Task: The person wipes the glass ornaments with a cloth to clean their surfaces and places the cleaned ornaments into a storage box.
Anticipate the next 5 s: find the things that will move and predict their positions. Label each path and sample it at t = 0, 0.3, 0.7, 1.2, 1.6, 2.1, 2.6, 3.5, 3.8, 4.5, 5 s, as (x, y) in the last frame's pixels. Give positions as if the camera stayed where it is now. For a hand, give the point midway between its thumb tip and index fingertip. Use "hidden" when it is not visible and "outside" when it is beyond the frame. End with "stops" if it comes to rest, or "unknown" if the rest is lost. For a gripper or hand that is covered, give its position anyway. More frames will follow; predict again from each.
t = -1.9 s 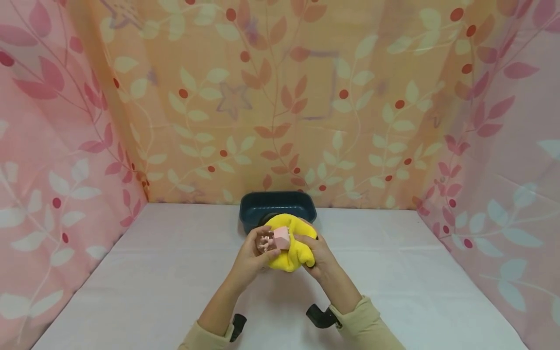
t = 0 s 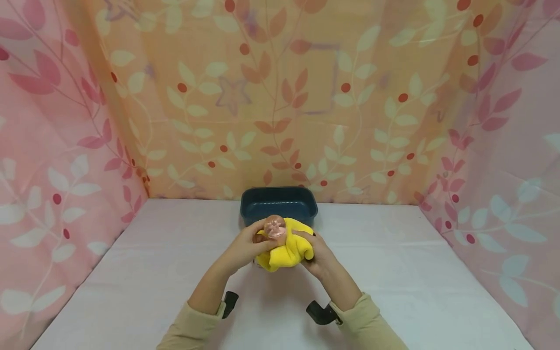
yellow cleaning cloth: (290, 245) (290, 249) (289, 247) (301, 238) (312, 238) (323, 237) (325, 238) (328, 232) (332, 227) (342, 222) (342, 223)
pink-based snow globe: (276, 230) (277, 236) (271, 234) (258, 212) (254, 201) (262, 206) stops
left hand: (277, 232) (278, 238) (273, 234) (257, 216) (255, 202) (258, 203) (256, 208) (242, 210) (233, 224) (245, 254) (256, 257)
right hand: (292, 231) (292, 233) (292, 233) (310, 223) (323, 223) (333, 224) (336, 226) (337, 220) (341, 217) (355, 213) (355, 213)

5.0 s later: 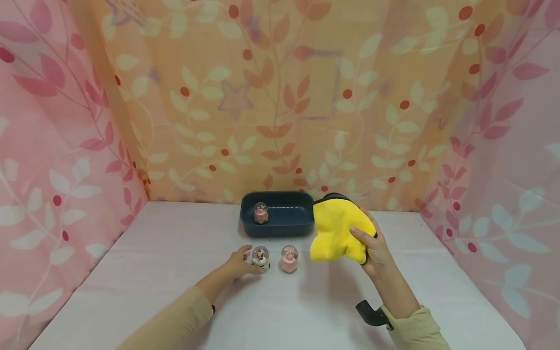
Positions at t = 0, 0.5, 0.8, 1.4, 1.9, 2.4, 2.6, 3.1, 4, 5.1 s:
yellow cleaning cloth: (341, 228) (342, 229) (342, 230) (341, 231) (338, 235) (335, 238) (333, 238) (326, 239) (312, 221) (294, 220)
white-based snow globe: (261, 259) (261, 258) (260, 258) (258, 255) (261, 245) (260, 237) (260, 234) (264, 229) (271, 225) (281, 239)
left hand: (255, 261) (260, 265) (260, 265) (259, 263) (267, 257) (266, 246) (265, 242) (269, 238) (275, 235) (288, 242)
right hand: (355, 219) (356, 220) (354, 220) (354, 222) (351, 225) (348, 226) (345, 226) (338, 225) (320, 214) (299, 212)

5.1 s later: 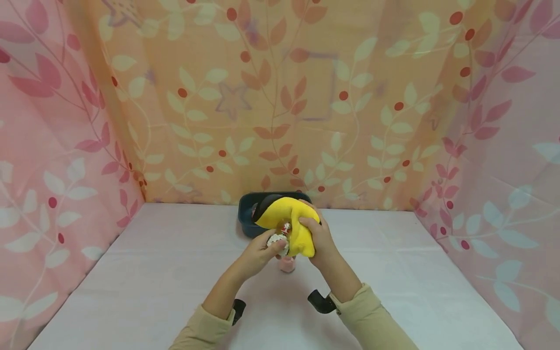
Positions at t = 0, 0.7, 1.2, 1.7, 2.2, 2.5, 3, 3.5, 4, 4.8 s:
yellow cleaning cloth: (292, 220) (306, 221) (290, 221) (291, 221) (291, 228) (294, 233) (295, 225) (295, 224) (296, 224) (294, 239)
left hand: (287, 241) (281, 237) (273, 228) (274, 231) (275, 235) (275, 232) (273, 229) (275, 232) (275, 234) (271, 238)
right hand: (297, 212) (315, 213) (289, 230) (297, 216) (296, 220) (300, 222) (296, 229) (292, 229) (301, 217) (298, 227)

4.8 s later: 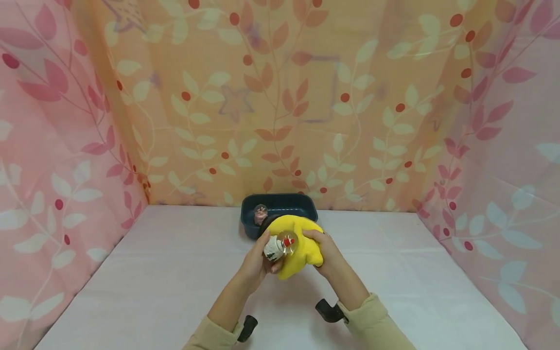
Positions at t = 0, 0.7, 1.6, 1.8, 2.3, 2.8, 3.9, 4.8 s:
yellow cleaning cloth: (297, 240) (299, 230) (296, 231) (298, 231) (295, 238) (307, 226) (291, 226) (295, 234)
white-based snow globe: (280, 246) (279, 244) (277, 245) (280, 244) (280, 248) (276, 240) (271, 238) (282, 244)
left hand: (274, 239) (285, 244) (278, 238) (277, 237) (276, 241) (270, 231) (277, 233) (275, 237)
right hand: (301, 228) (299, 234) (296, 233) (300, 225) (298, 230) (311, 222) (288, 242) (301, 228)

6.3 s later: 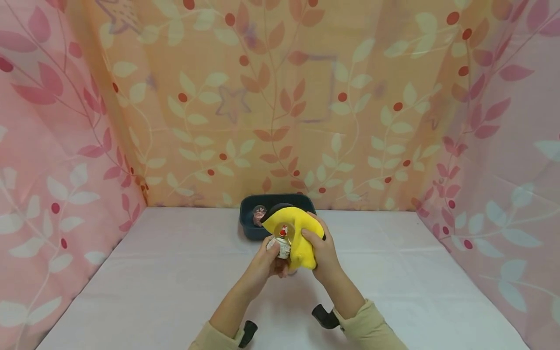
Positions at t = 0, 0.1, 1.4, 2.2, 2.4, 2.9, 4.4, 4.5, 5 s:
white-based snow globe: (282, 241) (282, 242) (276, 247) (274, 250) (275, 248) (275, 242) (275, 244) (274, 243) (274, 251)
left hand: (281, 241) (283, 242) (276, 248) (274, 239) (274, 240) (269, 238) (270, 237) (269, 237) (275, 242)
right hand: (304, 223) (303, 224) (306, 222) (285, 233) (292, 227) (308, 223) (311, 223) (310, 226) (289, 238)

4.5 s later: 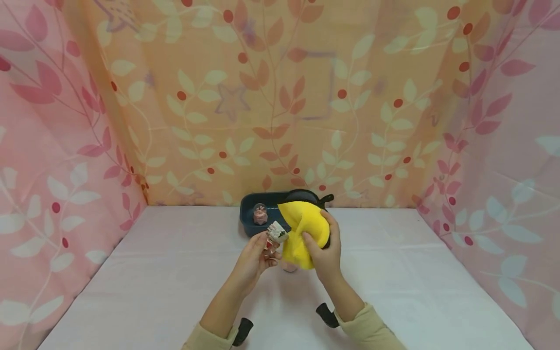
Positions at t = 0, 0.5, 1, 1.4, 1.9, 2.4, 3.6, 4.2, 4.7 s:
yellow cleaning cloth: (304, 228) (292, 233) (297, 231) (300, 232) (300, 230) (287, 236) (296, 234) stops
left hand: (269, 235) (275, 239) (276, 243) (273, 241) (268, 233) (270, 241) (272, 239) (273, 243) (274, 250)
right hand: (310, 224) (289, 235) (302, 226) (308, 223) (303, 230) (286, 239) (294, 237) (293, 234) (297, 225)

